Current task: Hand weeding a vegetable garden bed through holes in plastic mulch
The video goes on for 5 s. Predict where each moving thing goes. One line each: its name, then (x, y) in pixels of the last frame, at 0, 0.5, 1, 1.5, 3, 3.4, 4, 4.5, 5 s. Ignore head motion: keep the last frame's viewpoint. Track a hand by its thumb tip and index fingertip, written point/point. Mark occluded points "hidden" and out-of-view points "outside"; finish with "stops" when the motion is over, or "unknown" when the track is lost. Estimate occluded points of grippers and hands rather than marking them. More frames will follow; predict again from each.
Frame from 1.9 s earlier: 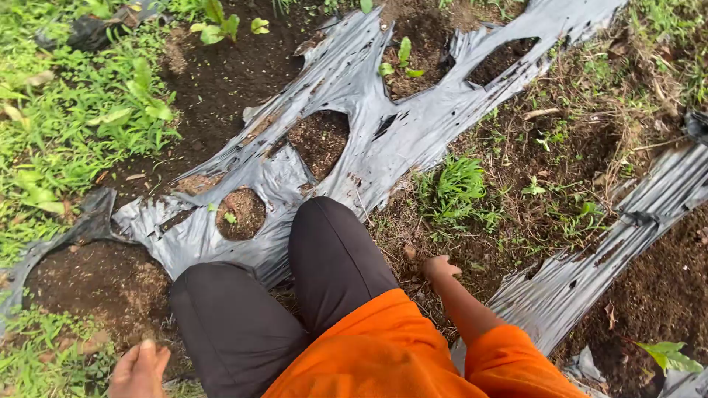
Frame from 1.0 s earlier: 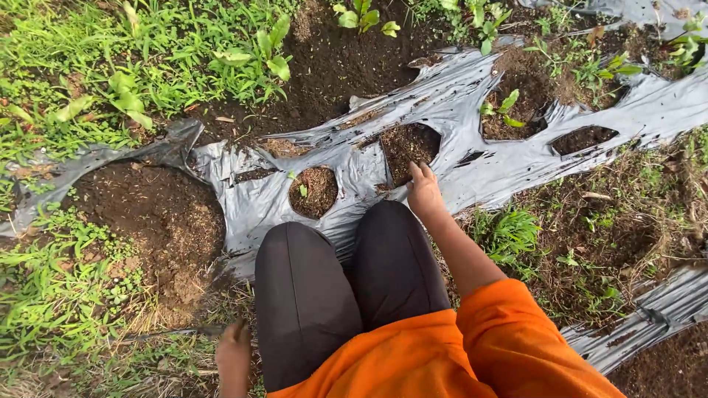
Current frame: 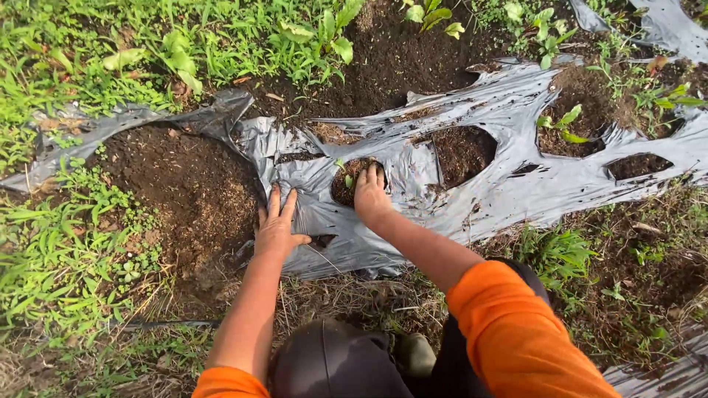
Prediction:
left hand: (307, 240)/(294, 191) (313, 241)/(297, 193) (314, 242)/(299, 193) (312, 240)/(296, 192) (305, 242)/(293, 204) (261, 372)/(241, 348) (249, 331)/(196, 318) (251, 357)/(229, 336) (235, 336)/(214, 333)
right hand: (363, 194)/(364, 174) (371, 165)/(375, 168) (349, 163)/(355, 170) (367, 177)/(368, 175) (369, 210)/(369, 189) (408, 208)/(382, 201) (441, 230)/(439, 217) (512, 225)/(501, 216) (443, 204)/(432, 191)

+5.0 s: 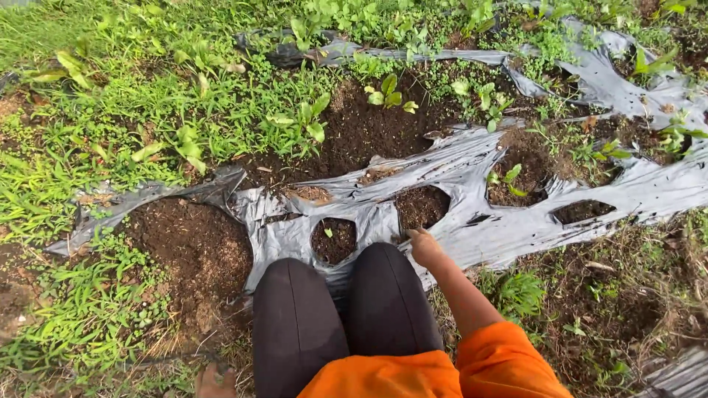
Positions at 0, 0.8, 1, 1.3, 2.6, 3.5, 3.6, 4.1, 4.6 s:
bunch of light green grassy weeds: hidden hidden hidden (289, 143) (295, 139) (300, 137) (295, 133) (274, 158) (251, 160)
left hand: (232, 365)/(215, 362) (282, 181)/(279, 176) (282, 185)/(281, 180) (280, 183)/(281, 178) (296, 152)/(293, 140) (305, 141)/(303, 147) (304, 134)/(300, 142) (281, 158)/(283, 169) (260, 161)/(254, 156)
right hand: (414, 242)/(405, 230) (306, 168)/(306, 160) (293, 160)/(297, 155) (307, 156)/(308, 154) (329, 163)/(334, 159) (321, 147)/(321, 142) (320, 147)/(321, 142) (312, 153)/(316, 145) (291, 143)/(294, 145)

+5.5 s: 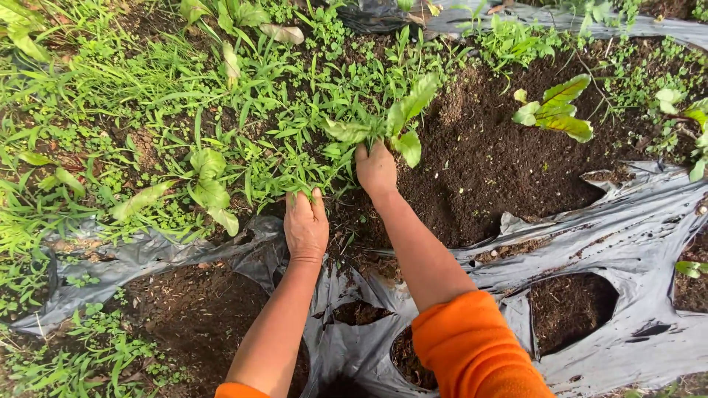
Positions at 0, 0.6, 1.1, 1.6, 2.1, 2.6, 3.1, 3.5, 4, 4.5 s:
bunch of light green grassy weeds: (301, 186) (297, 186) (298, 187) (295, 192) (296, 189) (295, 190) (297, 191) (297, 190) (318, 100) (355, 106)
tuft of dark green grassy weeds: (398, 69) (398, 69) (406, 88) (414, 92) (406, 85) (341, 109) (335, 121) (419, 44) (451, 142) (445, 160)
left hand: (314, 195)/(307, 186) (311, 195)/(304, 185) (310, 195)/(305, 189) (307, 203)/(299, 191) (309, 198)/(303, 189) (308, 199)/(300, 189) (309, 201)/(297, 185) (310, 199)/(299, 185) (318, 114)/(325, 108) (332, 108)/(345, 108)
right hand: (360, 150)/(367, 155) (441, 147)/(444, 126) (399, 122)/(397, 106) (414, 100)/(427, 75) (397, 113)/(401, 95) (348, 132)/(336, 101) (343, 140)/(327, 111) (424, 75)/(427, 39) (438, 162)/(446, 146) (437, 176)/(446, 156)

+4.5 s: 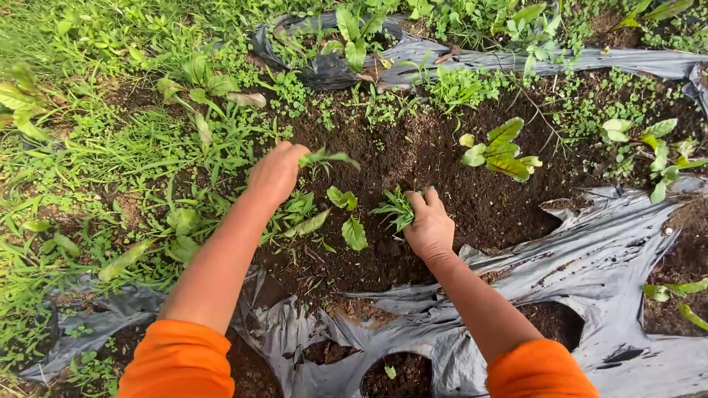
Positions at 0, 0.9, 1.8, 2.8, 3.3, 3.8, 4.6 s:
bunch of light green grassy weeds: (316, 159) (399, 122) (276, 220) (255, 242) (251, 264) (234, 254) (218, 293)
tuft of dark green grassy weeds: (396, 209) (397, 211) (398, 207) (332, 277) (311, 224) (309, 230) (341, 212)
left hand: (295, 164)/(307, 162) (398, 131)/(388, 121) (297, 236)/(292, 236) (269, 242)/(263, 230) (264, 264)/(256, 257) (246, 256)/(234, 249) (237, 294)/(233, 284)
right hand: (401, 217)/(408, 197) (397, 219)/(406, 198) (406, 221)/(410, 199) (353, 277)/(346, 261) (319, 237)/(324, 213) (311, 246)/(320, 225) (337, 227)/(342, 208)

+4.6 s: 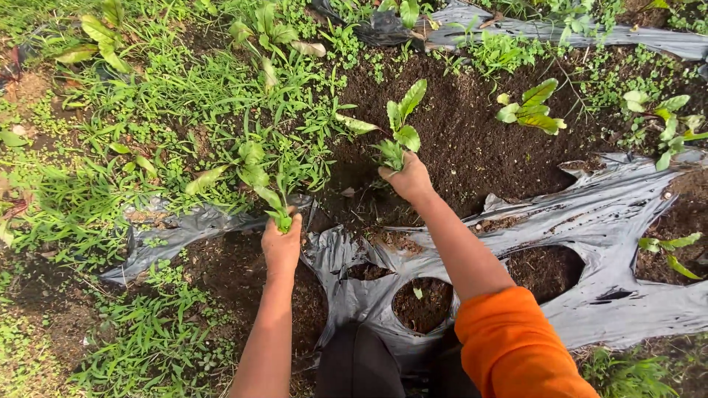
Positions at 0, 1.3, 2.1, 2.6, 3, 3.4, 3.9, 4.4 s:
bunch of light green grassy weeds: (281, 216) (350, 196) (357, 158) (374, 174) (364, 173) (366, 173) (349, 195) (359, 178)
tuft of dark green grassy weeds: (391, 155) (443, 174) (399, 188) (420, 129) (430, 145) (422, 134) (448, 164) (401, 166)
left hand: (297, 218)/(292, 210) (343, 209)/(342, 190) (360, 161)/(355, 141) (378, 176)/(380, 166) (366, 175)/(366, 163) (371, 172)/(370, 164) (348, 201)/(348, 186) (369, 180)/(362, 173)
right hand: (383, 170)/(388, 155) (456, 189)/(455, 171) (411, 199)/(406, 184) (426, 145)/(422, 132) (431, 157)/(439, 141) (430, 147)/(431, 132) (453, 179)/(463, 163) (406, 176)/(418, 166)

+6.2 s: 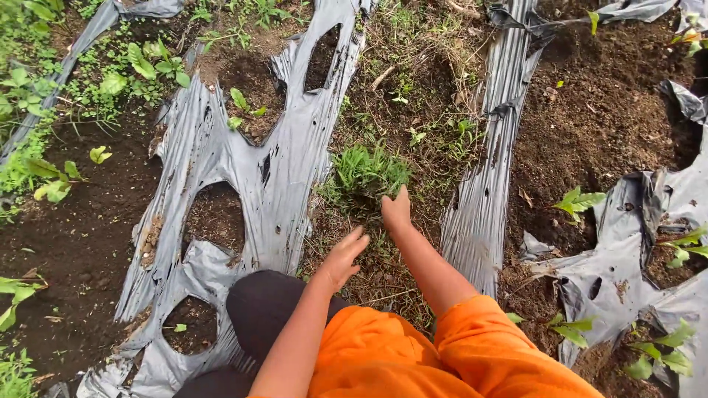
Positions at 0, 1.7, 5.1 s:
right hand: (383, 197)/(400, 187) (347, 240)/(344, 232) (501, 216)/(514, 197)

